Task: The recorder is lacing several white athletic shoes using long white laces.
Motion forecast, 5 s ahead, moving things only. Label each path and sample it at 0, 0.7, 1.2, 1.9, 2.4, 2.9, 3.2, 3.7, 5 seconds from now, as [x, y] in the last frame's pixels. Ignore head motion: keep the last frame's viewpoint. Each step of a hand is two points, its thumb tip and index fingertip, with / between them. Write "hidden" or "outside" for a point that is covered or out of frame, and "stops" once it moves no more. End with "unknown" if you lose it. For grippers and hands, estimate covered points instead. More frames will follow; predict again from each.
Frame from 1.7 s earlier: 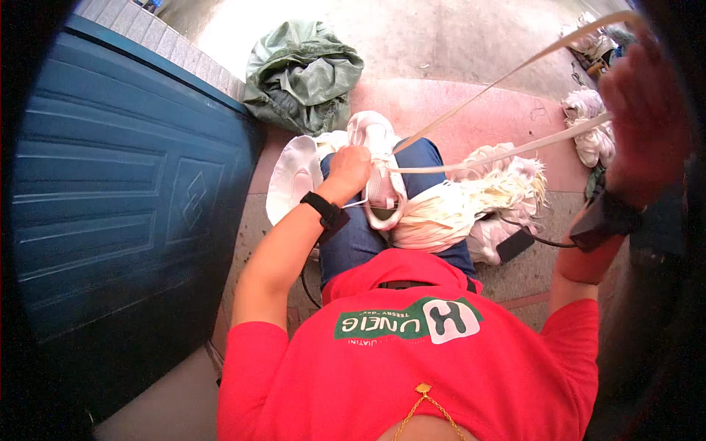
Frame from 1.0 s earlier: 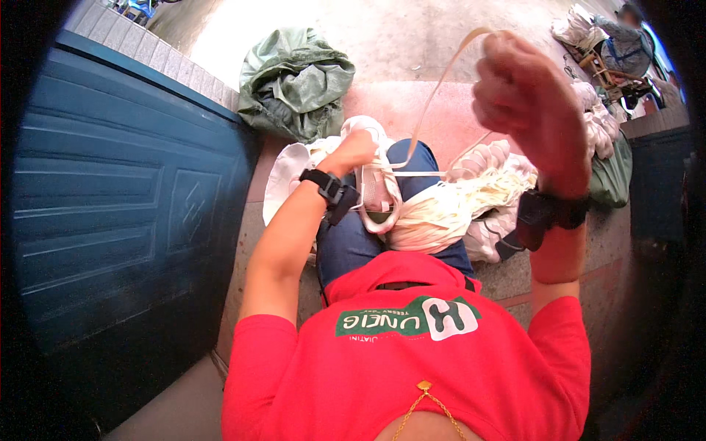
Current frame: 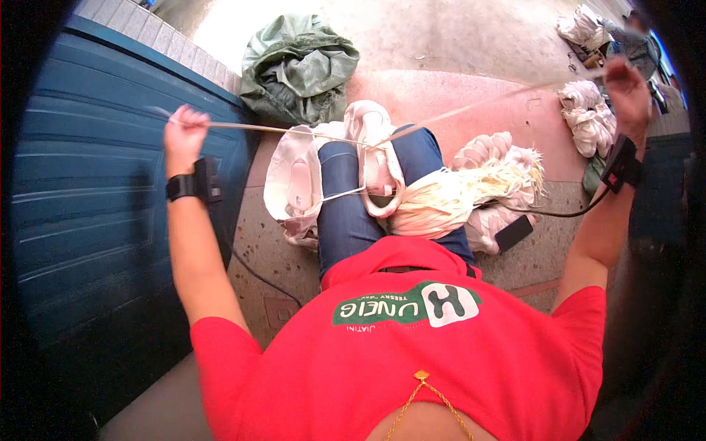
long white shoelace: [370, 144] [375, 151] [368, 151] [375, 148] [377, 149] [386, 139] [383, 134] [470, 117] [414, 138]
left hand: [188, 107]/[183, 119] [354, 153]/[358, 158] [348, 156]/[346, 161] [367, 159]/[353, 158] [364, 163]/[360, 159] [369, 139]/[366, 139] [382, 134]/[379, 134] [354, 138]/[352, 135] [398, 140]/[397, 139]
right hand: [624, 61]/[618, 60] [398, 152]/[399, 153] [394, 159]/[394, 156] [390, 157]/[397, 154] [398, 161]/[402, 160] [391, 161]/[392, 161] [391, 153]/[388, 148] unknown

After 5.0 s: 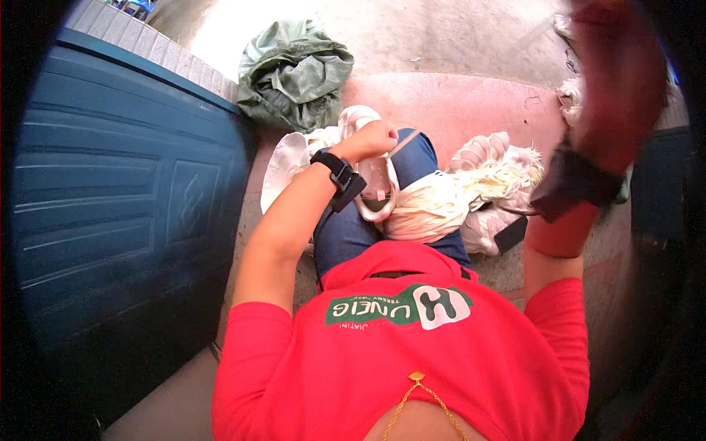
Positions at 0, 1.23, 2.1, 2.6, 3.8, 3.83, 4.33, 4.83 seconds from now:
long white shoelace: [403, 142] [367, 153] [435, 123] [438, 131] [371, 154] stops
left hand: [392, 143]/[391, 142] [351, 158]/[345, 157] [340, 154]/[339, 156] [367, 160]/[369, 163] [361, 164]/[360, 164] [363, 166]/[362, 165] [360, 170]/[355, 173] [372, 169]/[368, 171]

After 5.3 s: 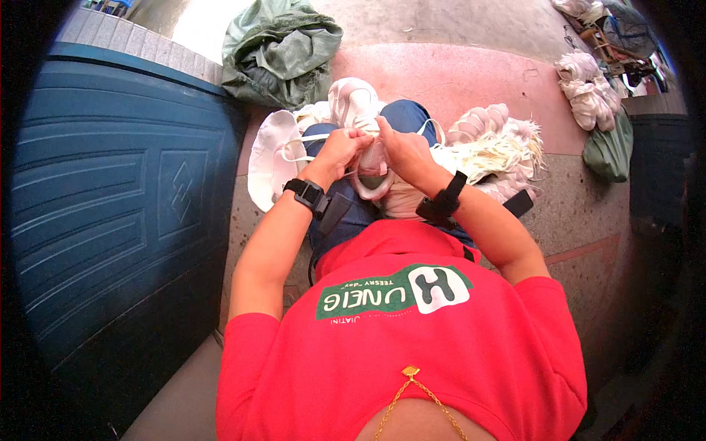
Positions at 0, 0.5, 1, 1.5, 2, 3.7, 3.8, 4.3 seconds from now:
left hand: [372, 137]/[372, 139] [369, 140]/[364, 140] [365, 142]/[361, 138] [361, 153]/[362, 149] [361, 162]/[366, 153] [166, 199]/[158, 187] [177, 206]/[172, 199] [350, 139]/[342, 139]
right hand: [386, 146]/[382, 121] [381, 133]/[379, 115] [392, 117]/[391, 103] [389, 127]/[385, 129] [379, 134]/[380, 136] [540, 135]/[536, 137] [540, 147]/[535, 144] [393, 143]/[394, 138]

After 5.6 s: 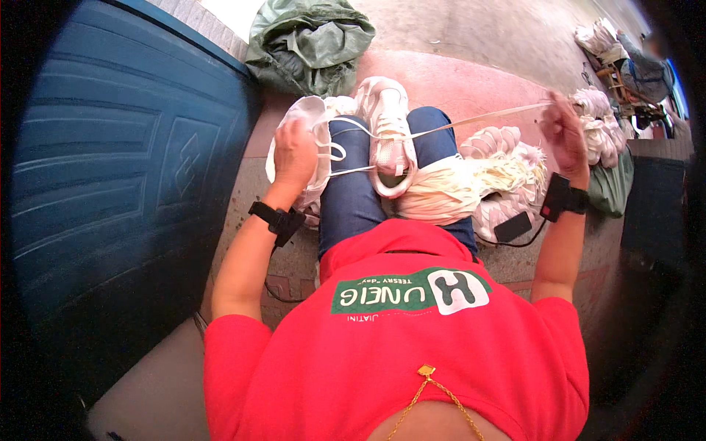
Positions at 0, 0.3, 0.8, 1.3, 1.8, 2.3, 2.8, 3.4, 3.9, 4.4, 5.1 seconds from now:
long white shoelace: [395, 136] [392, 136] [388, 132] [389, 135] [387, 134] [390, 132] [389, 134] [387, 129] [431, 132] [381, 133] [413, 116]
left hand: [307, 132]/[305, 128] [342, 154]/[344, 146] [205, 54]/[217, 50] [357, 140]/[358, 147] [361, 143]/[357, 147] [375, 139]/[372, 141] [372, 149]/[362, 151] [364, 133]/[365, 131] [371, 138]/[363, 143] [369, 137]/[362, 144] [355, 130]/[355, 127]
right hand: [558, 101]/[546, 92] [601, 113]/[600, 97] [426, 162]/[420, 156] [416, 145]/[418, 147] [409, 147]/[411, 146] [412, 146]/[419, 147] [418, 148]/[419, 149] [410, 146]/[409, 141] [554, 50]/[545, 43] [388, 144]/[386, 149] [499, 81]/[481, 87]

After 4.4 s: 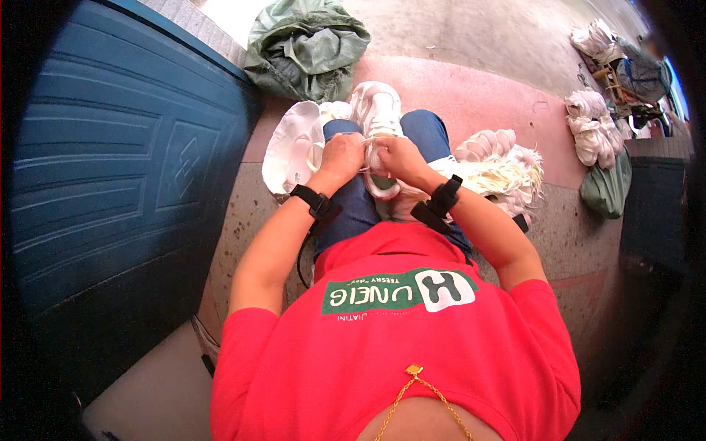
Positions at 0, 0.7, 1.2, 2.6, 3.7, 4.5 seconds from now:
white athletic shoe: [379, 138] [384, 144] [384, 144] [384, 144] [385, 138] [355, 128]
long white shoelace: [375, 137] [404, 119] [405, 111] [382, 141] [384, 137] [346, 137]
left hand: [362, 141]/[356, 148] [349, 134]/[349, 131] [416, 144]/[418, 139] [352, 150]/[350, 152] [376, 156]/[373, 153] [293, 111]/[287, 99]
right hand: [381, 147]/[379, 152] [481, 79]/[464, 85] [450, 47]/[425, 53] [406, 153]/[407, 152] [400, 161]/[402, 159] [435, 101]/[446, 88]

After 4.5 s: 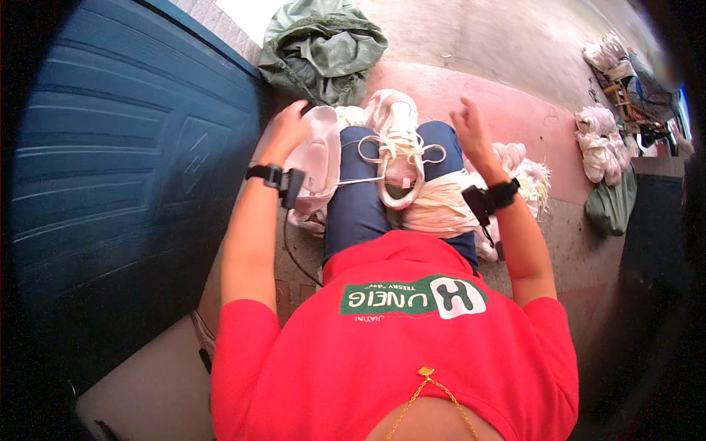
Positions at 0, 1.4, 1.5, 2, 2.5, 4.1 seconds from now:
white athletic shoe: [312, 154] [407, 169] [408, 167] [407, 152] [401, 154] [397, 149]
left hand: [309, 115]/[303, 102] [345, 204]/[349, 191] [382, 220]/[392, 198] [384, 205]/[391, 192] [388, 206]/[390, 202] [385, 169]/[386, 161]
right hand: [451, 113]/[462, 100] [437, 135]/[427, 130] [435, 128]/[428, 121] [443, 162]/[428, 167] [422, 180]/[408, 180] [448, 180]/[443, 175]

